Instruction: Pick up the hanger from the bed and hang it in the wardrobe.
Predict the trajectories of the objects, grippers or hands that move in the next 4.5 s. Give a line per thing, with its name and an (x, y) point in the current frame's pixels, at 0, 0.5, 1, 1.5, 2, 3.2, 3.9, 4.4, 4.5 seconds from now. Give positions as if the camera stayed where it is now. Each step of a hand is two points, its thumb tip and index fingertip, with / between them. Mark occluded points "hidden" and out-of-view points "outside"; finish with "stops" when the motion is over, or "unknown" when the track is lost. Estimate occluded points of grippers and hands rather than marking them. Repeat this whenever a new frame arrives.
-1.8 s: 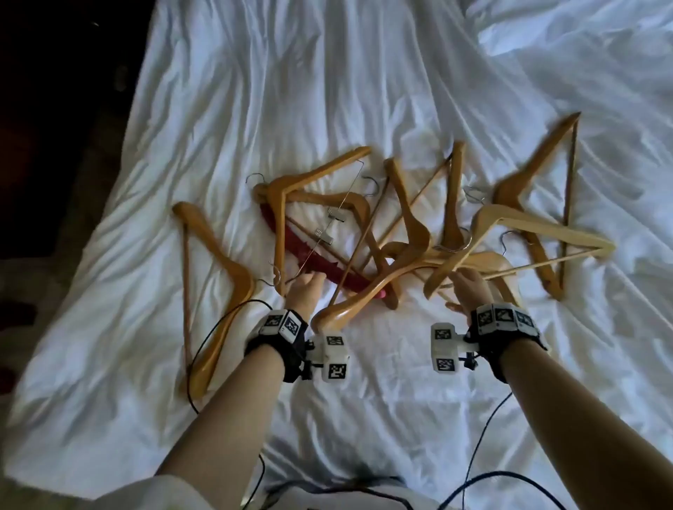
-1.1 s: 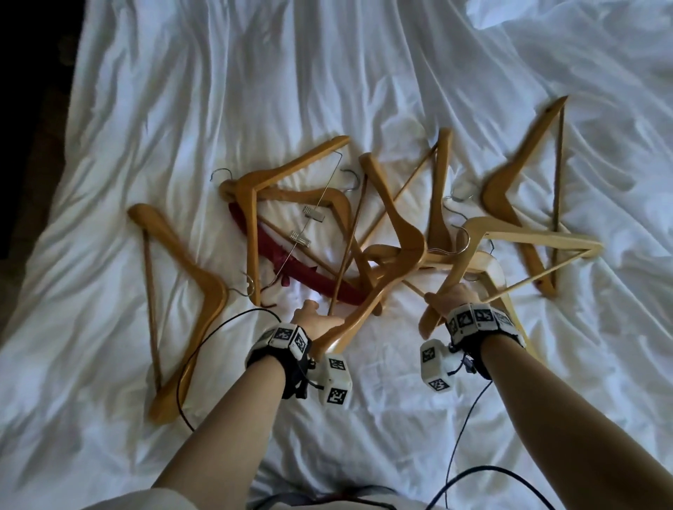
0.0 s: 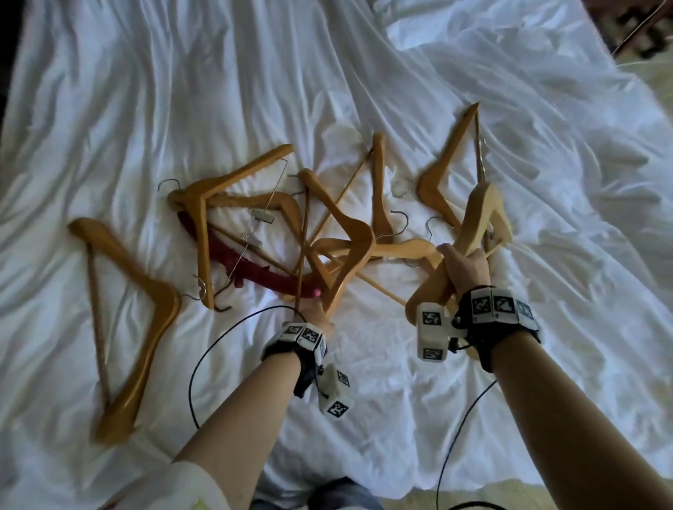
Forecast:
pale wooden suit hanger: (476, 223) (438, 210) outside hidden hidden hidden hidden hidden hidden
honey-brown wooden suit hanger: (354, 240) (299, 219) outside hidden hidden hidden hidden hidden hidden
left hand: (330, 323)/(319, 304) (340, 273)/(334, 272) outside unknown
right hand: (440, 248)/(448, 254) (411, 255)/(421, 256) (6, 248)/(66, 258) unknown

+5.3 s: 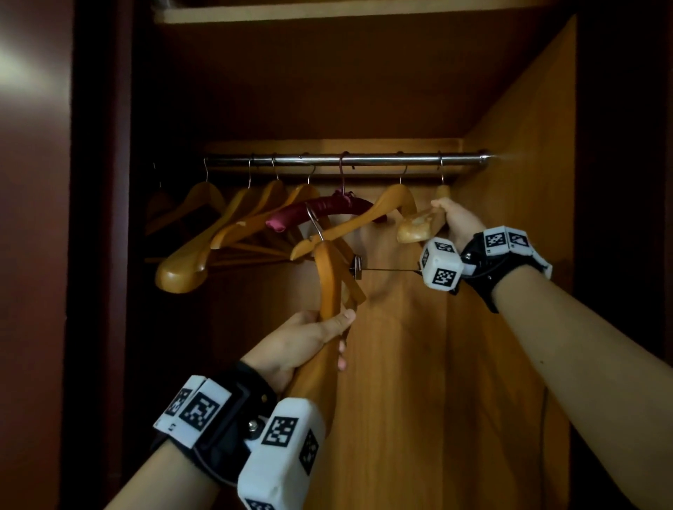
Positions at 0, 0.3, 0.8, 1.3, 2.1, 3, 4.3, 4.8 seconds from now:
pale wooden suit hanger: (429, 216) (432, 224) (421, 252) stops
honey-brown wooden suit hanger: (331, 289) (335, 293) (340, 325) (331, 325) (326, 327) (352, 334) (430, 293) (372, 210)
left hand: (358, 310)/(346, 343) (362, 312)/(351, 342) (367, 330)/(361, 357) (346, 316)/(356, 347) (348, 317)/(352, 338) (329, 295)/(342, 320) (376, 290)/(382, 306) (340, 278)/(349, 293)
right hand: (430, 205)/(424, 213) (430, 202)/(416, 213) (436, 283)/(426, 302) (323, 396)/(343, 359) (331, 353)/(330, 365) (331, 354)/(337, 373) (415, 293)/(420, 318) (376, 198)/(370, 199)

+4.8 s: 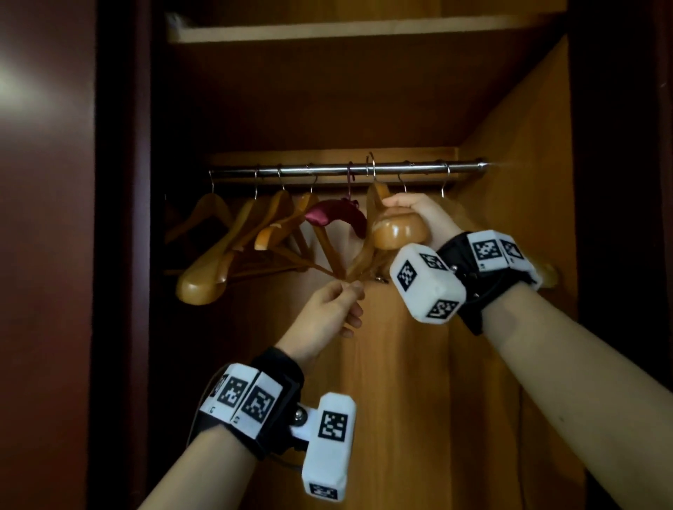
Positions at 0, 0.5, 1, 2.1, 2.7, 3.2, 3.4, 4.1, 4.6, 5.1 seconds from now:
honey-brown wooden suit hanger: (387, 216) (386, 200) (374, 224) hidden hidden hidden hidden hidden hidden hidden
left hand: (357, 282)/(366, 296) (333, 280)/(342, 290) (333, 284)/(341, 297) outside unknown
right hand: (390, 204)/(386, 205) (377, 188)/(372, 200) (371, 212)/(368, 222) outside unknown

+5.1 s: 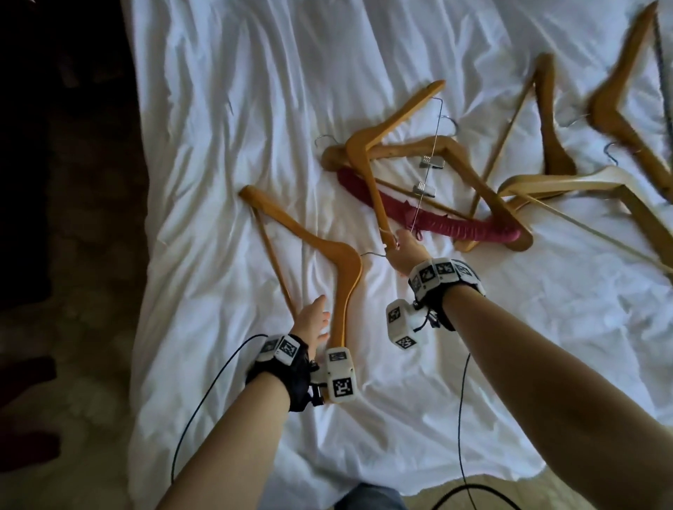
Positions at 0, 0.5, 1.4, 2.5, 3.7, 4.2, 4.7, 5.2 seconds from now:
wooden hanger with metal clips: (370, 150) (369, 162) (383, 148) outside outside outside hidden hidden
broad golden wooden suit hanger: (339, 265) (340, 269) (287, 263) outside hidden hidden hidden hidden
left hand: (323, 296)/(324, 305) (349, 303)/(336, 305) (308, 277)/(306, 286) unknown
right hand: (390, 245)/(393, 241) (376, 258)/(384, 247) (374, 250)/(382, 259) outside outside outside unknown

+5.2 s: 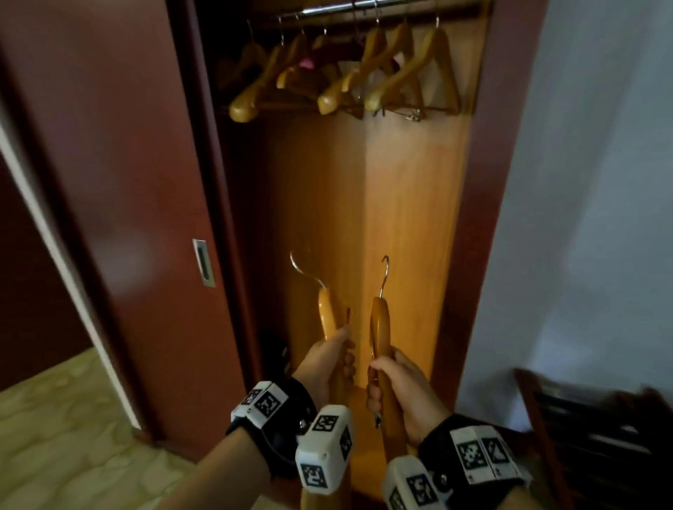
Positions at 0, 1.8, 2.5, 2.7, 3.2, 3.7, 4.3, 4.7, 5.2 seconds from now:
wooden hanger with metal clips: (383, 352) (420, 53) (432, 53) (432, 52) (429, 65) (444, 62) stops
broad golden wooden suit hanger: (331, 342) (328, 191) (323, 178) (323, 177) (328, 188) (330, 182) (319, 175) (332, 169) (357, 178)
left hand: (354, 328)/(355, 351) (331, 179)/(341, 190) (326, 167)/(335, 175) (328, 162)/(336, 173) (327, 166)/(330, 173) (330, 159)/(335, 166) (322, 152)/(335, 165) (326, 149)/(340, 164) (325, 122)/(334, 132)
right hand: (368, 364)/(363, 357) (410, 38)/(405, 48) (419, 40)/(424, 46) (421, 36)/(420, 48) (432, 76)/(422, 76) (392, 146)/(391, 144) (300, 184)/(301, 180) (315, 175)/(315, 177) (333, 182)/(360, 192)

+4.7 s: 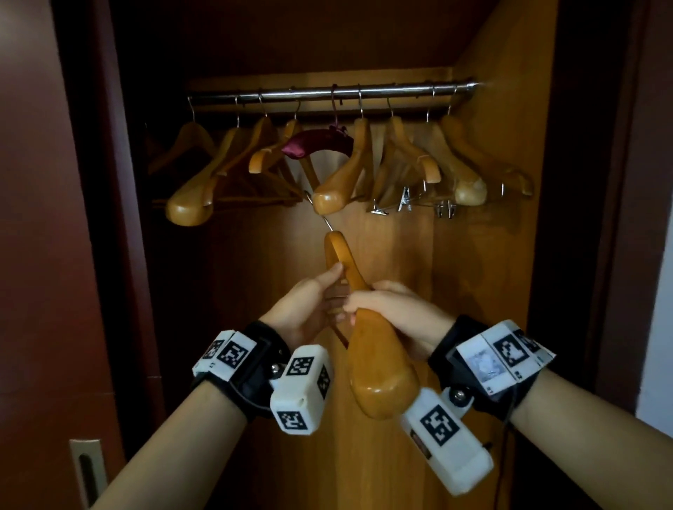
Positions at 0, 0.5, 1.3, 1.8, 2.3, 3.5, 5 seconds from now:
honey-brown wooden suit hanger: (349, 168) (349, 168) (396, 157) (398, 157) (358, 168) (337, 175) (366, 178)
broad golden wooden suit hanger: (360, 294) (417, 312) (478, 301) (460, 285) (442, 270) (365, 154) (393, 170)
left hand: (342, 263)/(355, 280) (340, 225)/(348, 237) (441, 184)/(418, 188) (465, 182)/(400, 168) (382, 186)/(351, 173) (334, 178)/(333, 177) (319, 220)/(323, 222)
right hand: (344, 311)/(348, 316) (400, 330)/(404, 323) (458, 308)/(464, 315) unknown

